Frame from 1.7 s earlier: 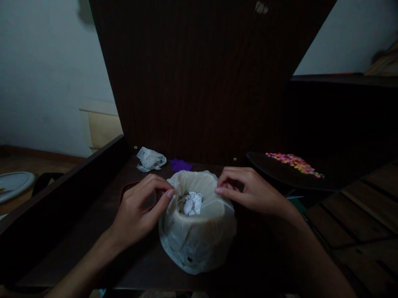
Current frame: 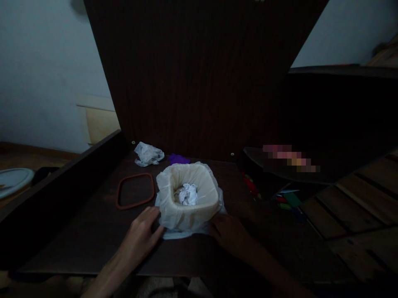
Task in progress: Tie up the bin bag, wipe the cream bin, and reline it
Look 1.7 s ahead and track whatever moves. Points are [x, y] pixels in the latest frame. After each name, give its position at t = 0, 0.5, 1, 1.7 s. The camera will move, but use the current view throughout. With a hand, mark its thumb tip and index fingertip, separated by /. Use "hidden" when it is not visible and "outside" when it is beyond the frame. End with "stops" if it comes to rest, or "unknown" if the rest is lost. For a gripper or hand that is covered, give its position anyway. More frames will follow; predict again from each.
white plastic bin liner: [189, 204] [189, 200] [188, 200] [188, 195]
left hand: [162, 222]/[166, 212] [155, 206]/[155, 208] [167, 209]/[163, 194] [160, 187]/[165, 180]
right hand: [211, 226]/[208, 226] [222, 212]/[228, 205] [215, 205]/[216, 191] [213, 176]/[210, 174]

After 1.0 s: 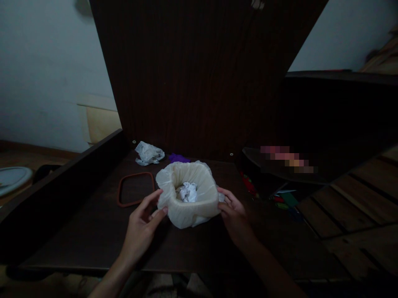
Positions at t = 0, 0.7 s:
left hand: [168, 206]/[163, 191] [161, 184]/[166, 179]
right hand: [214, 202]/[215, 189] [212, 175]/[210, 173]

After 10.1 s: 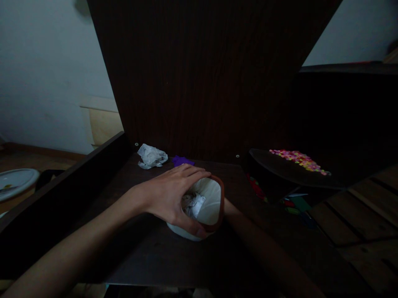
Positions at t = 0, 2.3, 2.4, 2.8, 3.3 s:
brown bin rim ring: [201, 203] [202, 201] [201, 199] stops
left hand: [201, 239]/[213, 177] [208, 236]/[206, 174] [211, 234]/[206, 173] [217, 234]/[209, 174] [218, 219]/[206, 174]

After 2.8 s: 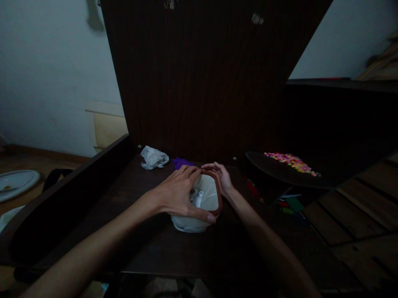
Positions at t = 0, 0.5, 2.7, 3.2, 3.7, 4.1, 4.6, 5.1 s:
cream square bin: [195, 203] [195, 204] [214, 186] [217, 170] [215, 162] stops
white plastic bin liner: [200, 201] [198, 201] [215, 181] [218, 166] [215, 159] stops
brown bin rim ring: [201, 192] [201, 192] [217, 175] [220, 158] [217, 152] stops
left hand: [214, 224]/[207, 172] [215, 210]/[205, 173] [213, 210]/[207, 171] [217, 186]/[213, 164] [213, 176]/[206, 157] [210, 181]/[195, 152] [184, 176]/[185, 163] [179, 205]/[183, 188]
right hand: [210, 159]/[201, 165] [207, 187]/[199, 170] unknown

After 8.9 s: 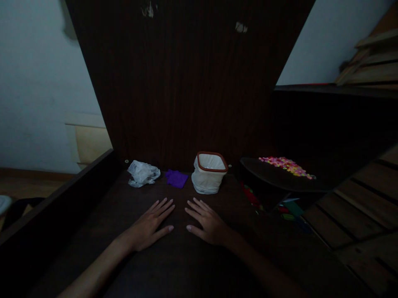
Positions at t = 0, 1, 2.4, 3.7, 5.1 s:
cream square bin: [210, 173] [209, 174] [211, 185] [188, 212] [187, 212]
white plastic bin liner: [209, 173] [207, 174] [209, 185] [188, 208] [187, 208]
brown bin rim ring: [211, 162] [212, 162] [215, 171] [190, 200] [189, 200]
left hand: [173, 229]/[177, 207] [173, 229]/[178, 206] [173, 229]/[177, 207] [182, 236]/[176, 173] [188, 239]/[170, 170]
right hand: [188, 229]/[184, 211] [210, 171]/[205, 172] [211, 184]/[206, 182] [202, 225]/[198, 175] [194, 231]/[197, 182]

